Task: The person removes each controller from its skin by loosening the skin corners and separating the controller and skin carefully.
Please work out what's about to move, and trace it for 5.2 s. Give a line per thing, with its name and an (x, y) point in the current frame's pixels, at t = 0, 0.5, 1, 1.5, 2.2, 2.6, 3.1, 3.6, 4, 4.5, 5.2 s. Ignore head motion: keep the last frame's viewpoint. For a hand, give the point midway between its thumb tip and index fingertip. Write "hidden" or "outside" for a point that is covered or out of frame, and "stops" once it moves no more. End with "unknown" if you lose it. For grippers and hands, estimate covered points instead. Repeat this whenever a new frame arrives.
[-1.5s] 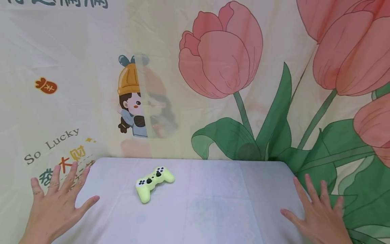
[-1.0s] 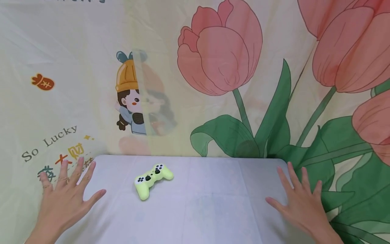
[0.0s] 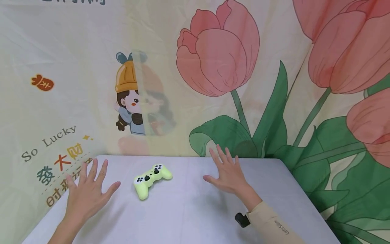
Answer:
white game controller in light green silicone skin: (152, 178) (152, 178) (152, 178) (152, 177) (152, 177) (154, 178) (166, 179) (181, 183) (193, 189) (200, 197) (201, 199)
left hand: (110, 173) (119, 174) (128, 178) (134, 182) (139, 182) (140, 182) (152, 182) (168, 184) (180, 189) (187, 195) (188, 198)
right hand: (206, 163) (181, 165) (169, 168) (162, 170) (160, 171) (164, 172) (177, 175) (194, 182) (206, 189) (214, 198) (216, 200)

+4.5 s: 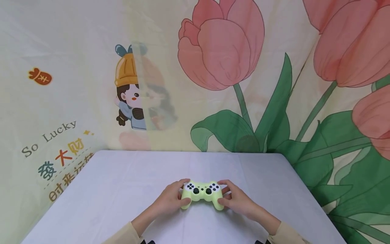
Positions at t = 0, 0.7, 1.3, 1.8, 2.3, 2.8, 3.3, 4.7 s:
right hand: (216, 193) (218, 196) (216, 192) (214, 190) (213, 187) (213, 186) (213, 188) (214, 195)

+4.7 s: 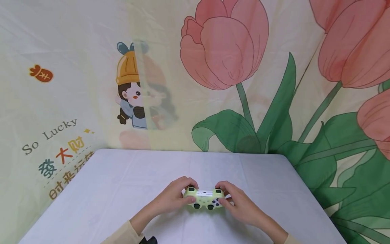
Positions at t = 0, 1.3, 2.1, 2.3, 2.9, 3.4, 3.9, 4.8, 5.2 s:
left hand: (195, 196) (193, 204) (193, 205) (194, 205) (193, 206) (193, 206) (193, 209) (193, 205) (193, 202)
right hand: (215, 195) (208, 201) (211, 203) (212, 203) (212, 204) (213, 204) (214, 206) (218, 203) (221, 199)

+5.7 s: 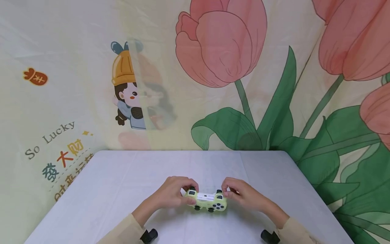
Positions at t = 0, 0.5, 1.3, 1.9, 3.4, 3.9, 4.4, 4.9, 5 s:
right hand: (223, 196) (224, 200) (222, 196) (220, 191) (214, 198) (214, 196) (216, 195) (222, 198) (223, 199)

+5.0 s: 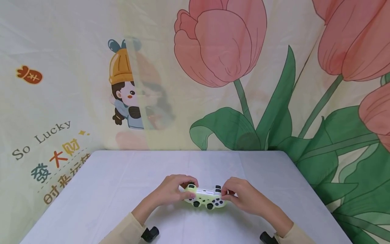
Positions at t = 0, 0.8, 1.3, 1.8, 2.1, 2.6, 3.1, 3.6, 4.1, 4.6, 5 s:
left hand: (195, 193) (195, 192) (195, 191) (196, 189) (196, 188) stops
right hand: (222, 200) (224, 204) (225, 202) (225, 199) (225, 198) (226, 200) (227, 203) (227, 199) (217, 185) (209, 185) (209, 186)

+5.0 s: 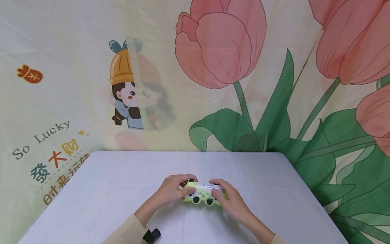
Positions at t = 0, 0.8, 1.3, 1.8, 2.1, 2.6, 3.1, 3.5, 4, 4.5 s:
white game controller in light green silicone skin: (204, 192) (204, 195) (208, 201) (208, 202) (208, 203) (209, 204) (209, 206) (208, 208) stops
left hand: (195, 187) (196, 190) (198, 198) (201, 191) (202, 192) (202, 196) (199, 201) (197, 207) (197, 208) (196, 210)
right hand: (209, 186) (211, 187) (214, 194) (215, 196) (216, 197) (216, 201) (216, 203) (216, 206) (216, 208) (217, 210)

